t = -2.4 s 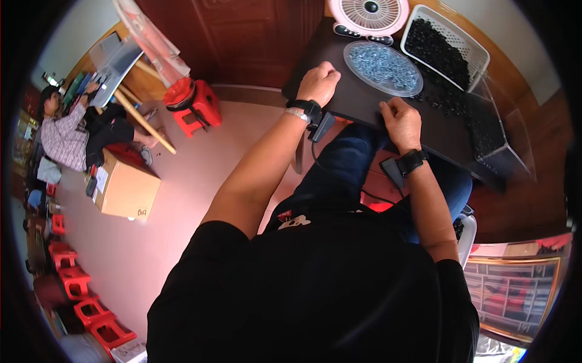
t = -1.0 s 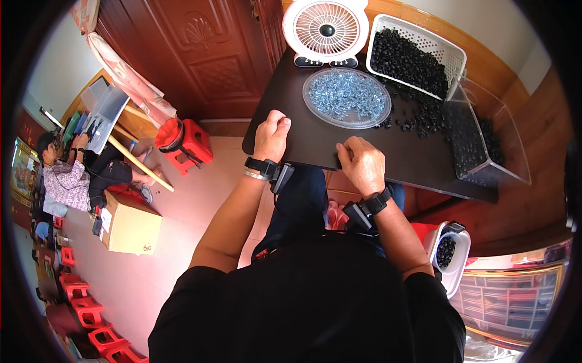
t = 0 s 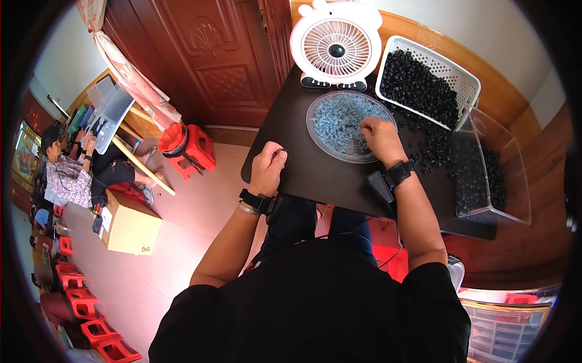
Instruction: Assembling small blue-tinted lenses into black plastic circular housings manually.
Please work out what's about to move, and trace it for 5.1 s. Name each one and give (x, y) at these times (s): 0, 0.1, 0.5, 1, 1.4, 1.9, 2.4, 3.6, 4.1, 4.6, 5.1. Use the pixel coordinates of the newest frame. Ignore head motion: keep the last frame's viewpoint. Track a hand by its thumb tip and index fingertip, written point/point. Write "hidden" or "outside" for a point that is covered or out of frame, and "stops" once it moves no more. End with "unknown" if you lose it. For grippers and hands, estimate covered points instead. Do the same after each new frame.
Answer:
left hand: (284, 153)/(283, 154) (284, 154)/(283, 154) (283, 154)/(281, 154) (301, 110)/(305, 116) (336, 102)/(341, 108) (343, 112)/(347, 118) (337, 111)/(341, 118) (335, 112)/(340, 118) (333, 112)/(339, 117) (333, 112)/(338, 117) (339, 116)/(342, 120)
right hand: (365, 130)/(364, 126) (368, 127)/(366, 121) (365, 125)/(363, 120) (370, 120)/(372, 118) (362, 151)/(366, 148) (366, 136)/(368, 135) (358, 140)/(362, 138) (356, 142)/(358, 138) (355, 144)/(357, 139) (352, 142)/(355, 139) (359, 129)/(356, 124)

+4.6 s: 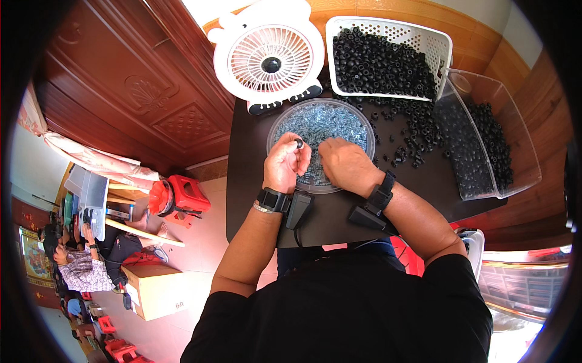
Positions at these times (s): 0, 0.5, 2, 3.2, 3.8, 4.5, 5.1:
black plastic circular housing: (298, 143) (305, 142) (313, 149) (319, 150) (310, 144) (313, 146) (315, 147)
small blue-tinted lens: hidden (321, 141) (321, 145) (325, 138) (316, 156) (319, 149) hidden
left hand: (292, 141)/(300, 144) (300, 143)/(306, 145) (308, 147)/(314, 150) (318, 152)/(321, 150) (303, 144)/(311, 144) (306, 146)/(313, 146) (309, 146)/(317, 148)
right hand: (326, 160)/(328, 157) (328, 145)/(323, 141) (327, 144)/(324, 146) (331, 141)/(330, 138) (322, 158)/(322, 157) (328, 149)/(327, 147) (324, 163)/(323, 162)

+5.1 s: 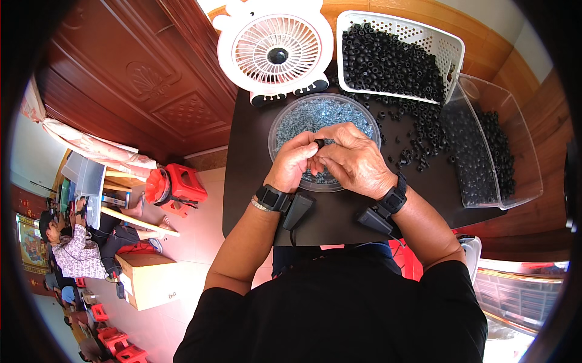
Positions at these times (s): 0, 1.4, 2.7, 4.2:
right hand: (328, 161)/(327, 159) (331, 150)/(326, 140) (391, 115)/(397, 115) (337, 137)/(331, 131)

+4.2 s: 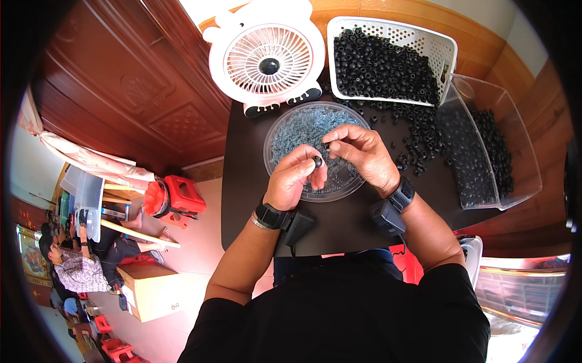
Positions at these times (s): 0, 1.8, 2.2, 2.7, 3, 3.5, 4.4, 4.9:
black plastic ring piece: (326, 145) (325, 162) (320, 158) (316, 154) (316, 156) (315, 159) stops
left hand: (311, 159)/(320, 162) (320, 167)/(324, 171) (317, 160)/(323, 166) (308, 155)/(317, 156) (308, 156)/(320, 155) (306, 158)/(321, 156) stops
right hand: (332, 147)/(325, 140) (332, 162)/(328, 162) (327, 157)/(323, 157) (321, 164)/(319, 147) (321, 167)/(321, 148) (317, 167)/(315, 151) (318, 171)/(317, 153) (314, 168)/(312, 152)

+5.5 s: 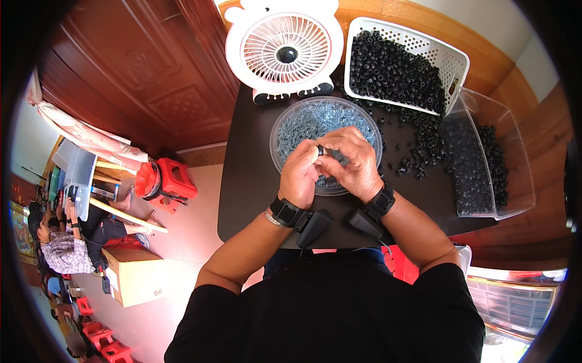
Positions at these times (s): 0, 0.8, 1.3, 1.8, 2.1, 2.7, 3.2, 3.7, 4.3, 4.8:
left hand: (311, 148)/(326, 144) (319, 148)/(327, 161) (319, 151)/(324, 167) (322, 148)/(332, 158) (324, 151)/(328, 156) (332, 157)/(332, 161) (326, 153)/(333, 162) (319, 145)/(328, 156) (314, 144)/(328, 151) (318, 147)/(325, 154)
right hand: (322, 159)/(322, 142) (328, 160)/(338, 155) (325, 166)/(334, 163) (329, 163)/(332, 147) (333, 159)/(332, 144) (335, 152)/(342, 160) (333, 154)/(342, 157) (326, 156)/(333, 145) (325, 160)/(332, 149) (327, 163)/(334, 146)

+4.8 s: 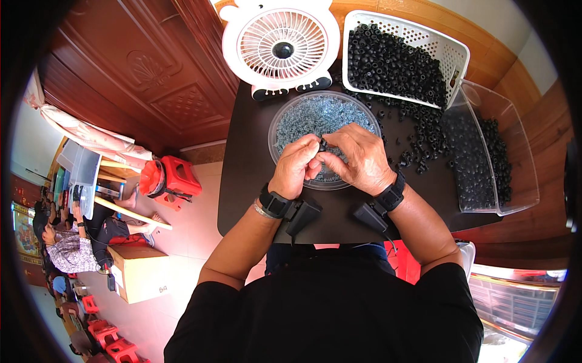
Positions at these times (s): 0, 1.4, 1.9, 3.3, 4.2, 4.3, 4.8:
black plastic circular housing: (323, 144) (322, 153) (319, 142) (342, 140) hidden hidden hidden
black plastic ring piece: (325, 144) (324, 153) (323, 142) (343, 138) hidden hidden hidden
left hand: (314, 142)/(323, 149) (315, 145)/(325, 157) (311, 137)/(322, 147) (254, 149)/(267, 154) (248, 196)/(255, 191) stops
right hand: (324, 158)/(331, 141) (322, 160)/(327, 152) (323, 152)/(326, 135) (339, 153)/(349, 133) (507, 191)/(514, 180) (509, 196)/(515, 185) (507, 204)/(511, 198)

